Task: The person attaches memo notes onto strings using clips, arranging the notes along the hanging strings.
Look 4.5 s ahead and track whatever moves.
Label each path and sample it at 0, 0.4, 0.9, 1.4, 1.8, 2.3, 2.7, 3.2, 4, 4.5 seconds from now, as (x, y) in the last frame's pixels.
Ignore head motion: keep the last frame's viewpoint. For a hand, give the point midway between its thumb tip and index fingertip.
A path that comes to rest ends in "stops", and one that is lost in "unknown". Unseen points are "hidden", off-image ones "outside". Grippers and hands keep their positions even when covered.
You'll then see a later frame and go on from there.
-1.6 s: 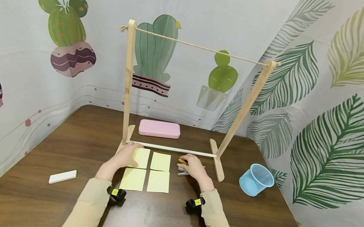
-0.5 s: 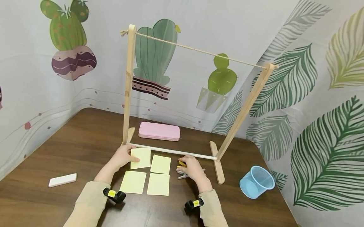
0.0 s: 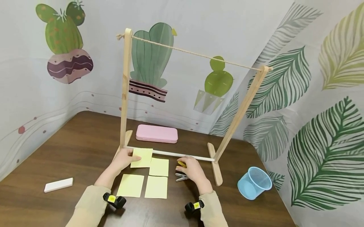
yellow memo note: (142, 158) (148, 151) (169, 141) (191, 129) (206, 116) (224, 98) (233, 88) (238, 85) (240, 83) (240, 82)
yellow clip: (182, 164) (190, 155) (204, 138) (220, 119) (231, 100) (257, 67) (256, 59) (253, 61) (249, 65) (248, 65)
left hand: (140, 159) (146, 149) (167, 138) (190, 126) (203, 113) (221, 94) (229, 82) (233, 79) (235, 77) (236, 76)
right hand: (177, 165) (186, 156) (203, 139) (220, 117) (234, 97) (262, 60) (263, 50) (258, 51) (252, 56) (251, 55)

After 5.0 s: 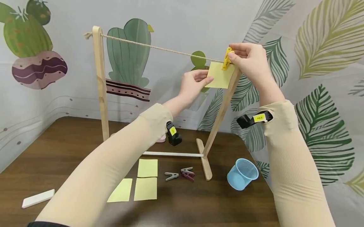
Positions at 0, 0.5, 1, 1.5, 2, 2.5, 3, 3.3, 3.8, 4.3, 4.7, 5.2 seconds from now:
left hand: (213, 74) (201, 81) (184, 97) (170, 113) (154, 130) (147, 144) (147, 151) (148, 155) (146, 159) (146, 162) stops
right hand: (230, 48) (237, 44) (231, 68) (213, 100) (203, 127) (193, 144) (189, 152) (188, 155) (189, 162) (189, 166) stops

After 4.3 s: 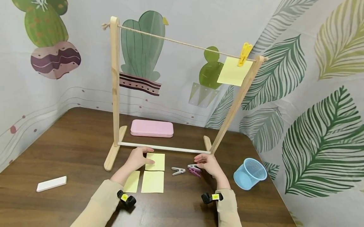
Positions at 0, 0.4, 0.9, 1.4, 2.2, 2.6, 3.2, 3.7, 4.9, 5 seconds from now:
gray clip: (193, 166) (193, 166) (193, 165) (193, 164) (193, 164) (193, 164) (193, 163) (193, 162) (199, 154) (200, 155)
right hand: (197, 163) (197, 163) (196, 162) (196, 161) (196, 163) (196, 164) (197, 164) (197, 163) (202, 151) (202, 151)

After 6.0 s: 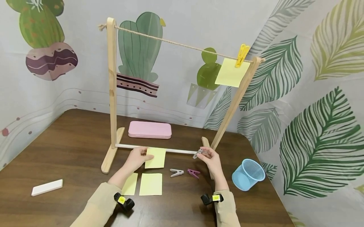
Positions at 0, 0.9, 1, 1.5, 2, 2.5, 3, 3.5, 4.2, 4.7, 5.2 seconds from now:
yellow memo note: (155, 158) (160, 158) (161, 157) (167, 143) (178, 130) (187, 113) (195, 83) (203, 69) stops
gray clip: (198, 154) (197, 150) (197, 150) (199, 141) (201, 126) (207, 106) (213, 78) (226, 48) (218, 45) (216, 46) (213, 49)
left hand: (151, 153) (156, 154) (157, 153) (164, 138) (175, 125) (183, 107) (192, 77) (199, 62) (201, 63) stops
right hand: (200, 152) (199, 146) (200, 145) (201, 137) (203, 123) (210, 102) (217, 74) (231, 38) (223, 34) (219, 34) (215, 37)

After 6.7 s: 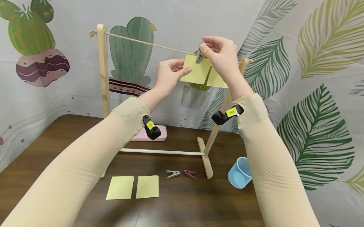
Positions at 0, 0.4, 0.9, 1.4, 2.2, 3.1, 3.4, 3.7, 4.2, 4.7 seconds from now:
left hand: (191, 64) (188, 66) (179, 70) (166, 81) (142, 111) (134, 145) (134, 149) (134, 152) (134, 163) (130, 178)
right hand: (202, 41) (203, 39) (207, 39) (211, 54) (192, 110) (176, 148) (172, 155) (170, 160) (169, 169) (167, 174)

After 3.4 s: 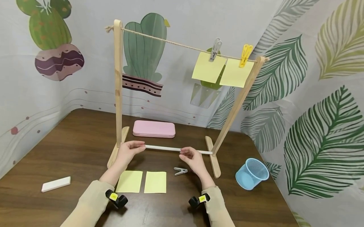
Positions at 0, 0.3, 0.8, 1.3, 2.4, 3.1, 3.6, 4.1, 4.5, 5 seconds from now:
gray clip: (181, 171) (181, 171) (181, 171) (180, 169) (179, 168) (180, 167) (179, 167) (179, 166) (179, 164) (179, 163)
left hand: (144, 145) (144, 148) (144, 159) (140, 173) (137, 173) (136, 175) (136, 174) (137, 174) (137, 174) (138, 171)
right hand: (181, 153) (179, 157) (177, 166) (176, 171) (175, 172) (176, 170) (175, 170) (175, 168) (176, 166) (177, 164)

